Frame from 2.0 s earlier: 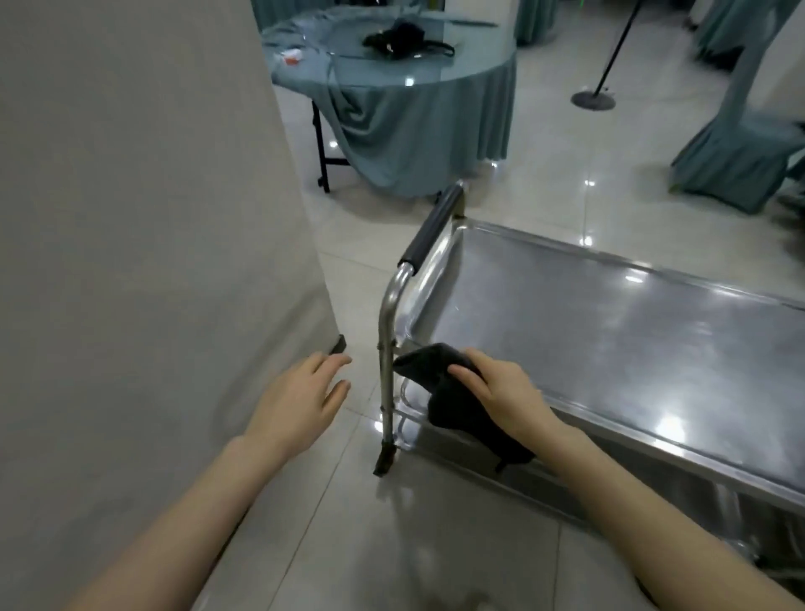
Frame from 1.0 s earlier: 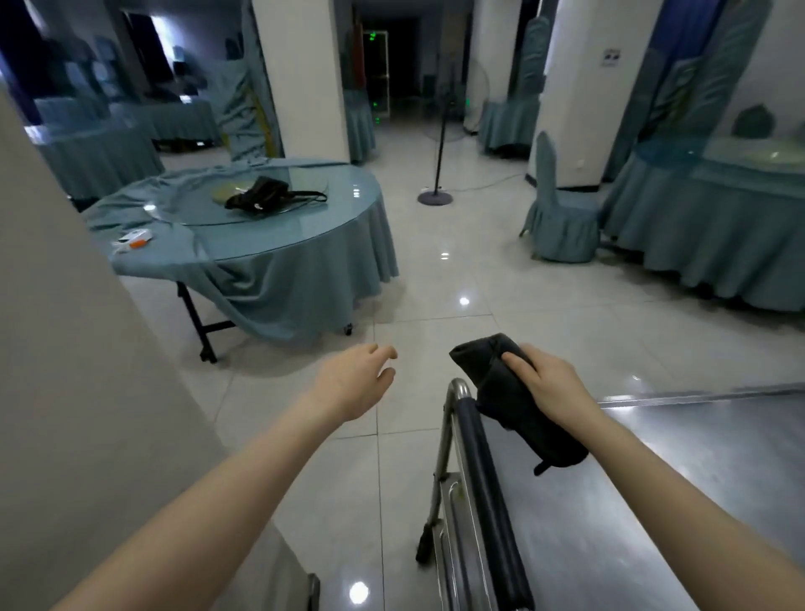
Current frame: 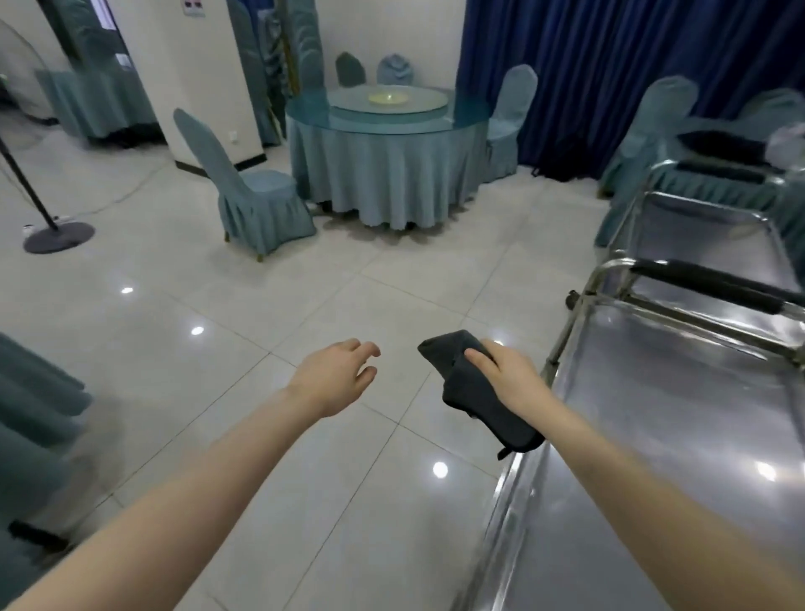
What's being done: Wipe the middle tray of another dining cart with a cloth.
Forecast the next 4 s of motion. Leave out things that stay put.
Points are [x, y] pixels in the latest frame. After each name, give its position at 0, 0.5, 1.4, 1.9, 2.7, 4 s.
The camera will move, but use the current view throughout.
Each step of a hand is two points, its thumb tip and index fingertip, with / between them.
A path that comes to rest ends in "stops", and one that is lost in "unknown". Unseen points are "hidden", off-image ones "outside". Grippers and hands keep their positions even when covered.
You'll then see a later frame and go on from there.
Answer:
dark cleaning cloth: [478, 391] [496, 364] [536, 309] [517, 343] [541, 406] [578, 398]
left hand: [373, 359]/[377, 347] [419, 289]/[430, 282] [536, 269]/[547, 274] [535, 307]/[546, 313] [536, 379]/[551, 385] [539, 368]/[547, 376]
right hand: [469, 349]/[466, 359] [505, 331]/[507, 334] [554, 298]/[560, 307] [533, 339]/[537, 347] [539, 395]/[560, 401] [575, 381]/[596, 381]

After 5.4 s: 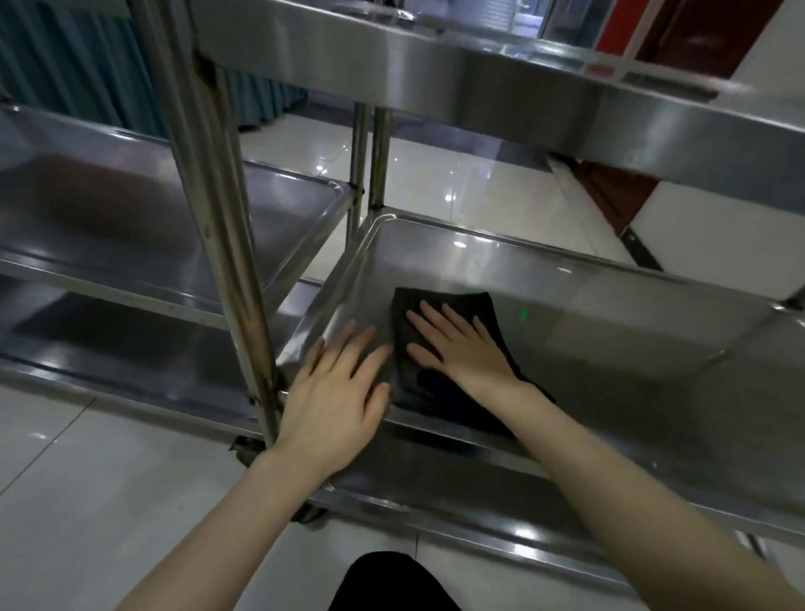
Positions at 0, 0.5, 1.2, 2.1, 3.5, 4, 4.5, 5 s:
dark cleaning cloth: [453, 355] [512, 404] [569, 398] [608, 364] [632, 449] [699, 468] [670, 368] [715, 382]
left hand: [381, 381]/[382, 347] [440, 356]/[442, 320] [509, 381]/[514, 350] [479, 364]/[482, 354] [443, 373]/[441, 354] [610, 424]/[600, 391] [630, 421]/[625, 388] [676, 444]/[634, 397]
right hand: [412, 342]/[411, 308] [467, 400]/[460, 347] [527, 383]/[530, 338] [571, 345]/[575, 317] [599, 440]/[594, 393] [672, 457]/[645, 401] [638, 357]/[637, 328] [689, 369]/[686, 338]

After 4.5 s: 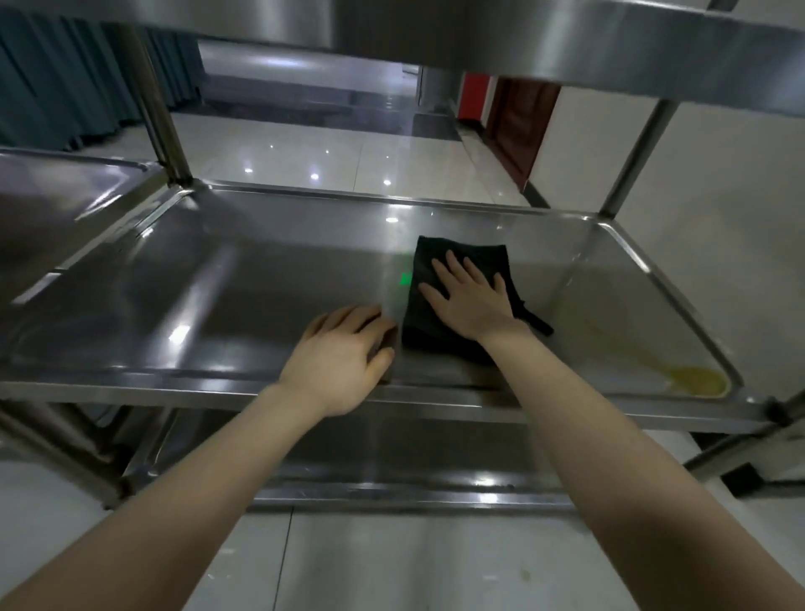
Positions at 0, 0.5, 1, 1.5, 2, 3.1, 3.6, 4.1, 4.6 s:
dark cleaning cloth: [460, 295] [501, 300] [558, 335] [623, 388] [662, 375] [659, 310] [633, 294] [664, 334] [549, 316]
left hand: [387, 349]/[392, 319] [401, 360]/[400, 326] [487, 358]/[481, 322] [540, 349]/[529, 327] [540, 350]/[535, 319] [547, 352]/[539, 321] [547, 360]/[538, 325] [526, 361]/[524, 333] [333, 370]/[344, 330]
right hand: [422, 288]/[433, 262] [470, 291]/[476, 263] [524, 329]/[526, 290] [594, 390]/[583, 341] [628, 365]/[622, 326] [641, 295]/[654, 277] [615, 274]/[635, 261] [637, 313]/[667, 296] [523, 305]/[539, 277]

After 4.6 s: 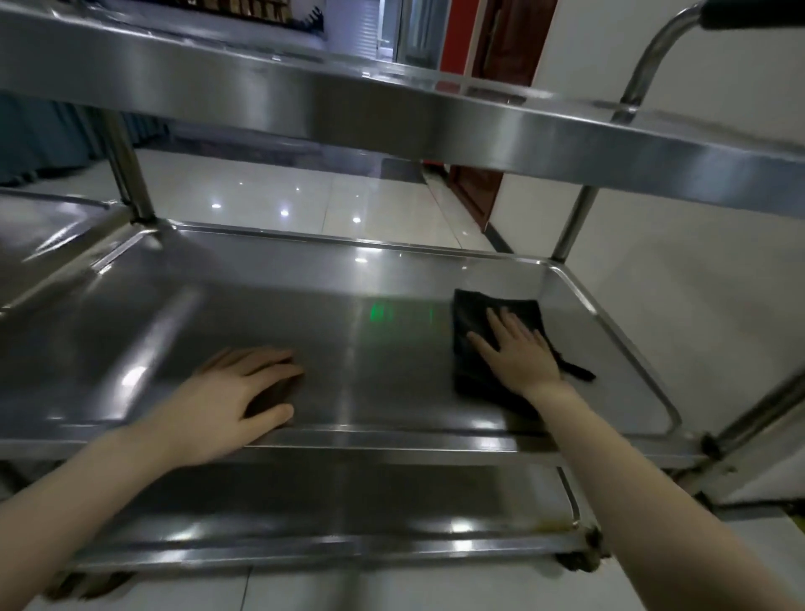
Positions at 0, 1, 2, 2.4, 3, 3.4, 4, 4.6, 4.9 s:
dark cleaning cloth: [501, 348] [275, 362] [315, 325] [153, 291] [76, 290] [71, 321] [8, 424] [65, 423] [215, 427]
left hand: [287, 407]/[302, 366] [105, 383]/[127, 366] outside/[22, 345] outside outside outside outside outside outside/[8, 403]
right hand: [477, 338]/[492, 311] [214, 360]/[261, 323] [273, 319]/[299, 296] [93, 288]/[133, 262] [8, 288]/[38, 269] [6, 329]/[33, 290] outside [18, 454]/[30, 397] [191, 450]/[198, 403]

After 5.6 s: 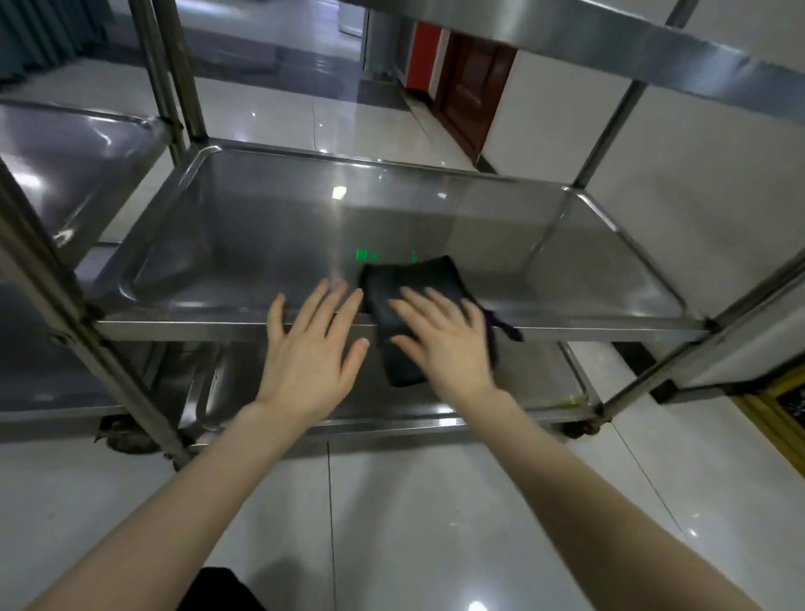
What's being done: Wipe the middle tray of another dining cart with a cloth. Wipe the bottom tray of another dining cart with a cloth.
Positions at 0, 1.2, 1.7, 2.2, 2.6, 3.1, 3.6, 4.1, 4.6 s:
dark cleaning cloth: [423, 317] [618, 306] [667, 310] [649, 310] [617, 342] [474, 416] [362, 432] [330, 418] [303, 373]
left hand: [358, 336]/[351, 294] [526, 342]/[507, 304] [554, 343]/[541, 300] [534, 356]/[537, 303] [484, 409]/[489, 373] [389, 457]/[395, 422] [281, 463]/[284, 439] [248, 451]/[247, 429] [234, 452]/[241, 432]
right hand: [399, 336]/[401, 304] [597, 319]/[597, 298] [653, 323]/[652, 299] [644, 323]/[635, 301] [614, 365]/[612, 337] [482, 395]/[476, 385] [352, 425]/[350, 400] [305, 406]/[310, 375] [268, 371]/[275, 341]

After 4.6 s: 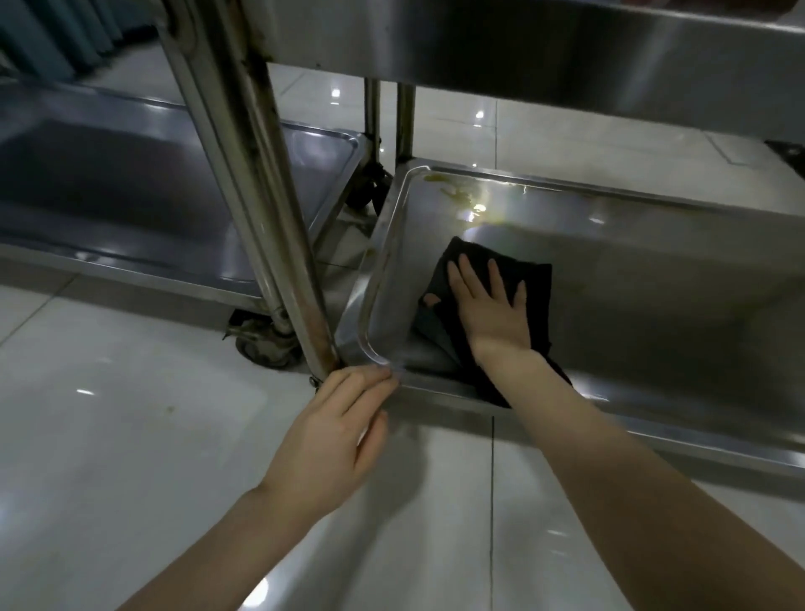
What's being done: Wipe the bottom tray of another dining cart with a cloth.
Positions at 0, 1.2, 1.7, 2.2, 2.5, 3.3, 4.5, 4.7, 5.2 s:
dark cleaning cloth: [485, 317] [403, 353] [406, 343] [427, 348] [476, 339] [547, 324] [685, 392] [670, 335] [742, 366]
left hand: [381, 409]/[395, 380] [333, 427]/[356, 400] [334, 420]/[355, 389] [372, 419]/[369, 390] [436, 337]/[438, 307] [460, 351]/[443, 304] [590, 361]/[570, 314] [598, 370]/[584, 324] [708, 381]/[666, 336]
right hand: [436, 301]/[451, 262] [351, 360]/[332, 314] [355, 345]/[346, 299] [375, 339]/[378, 295] [432, 342]/[432, 303] [498, 327]/[499, 283] [644, 387]/[634, 334] [624, 316]/[628, 277] [698, 353]/[692, 305]

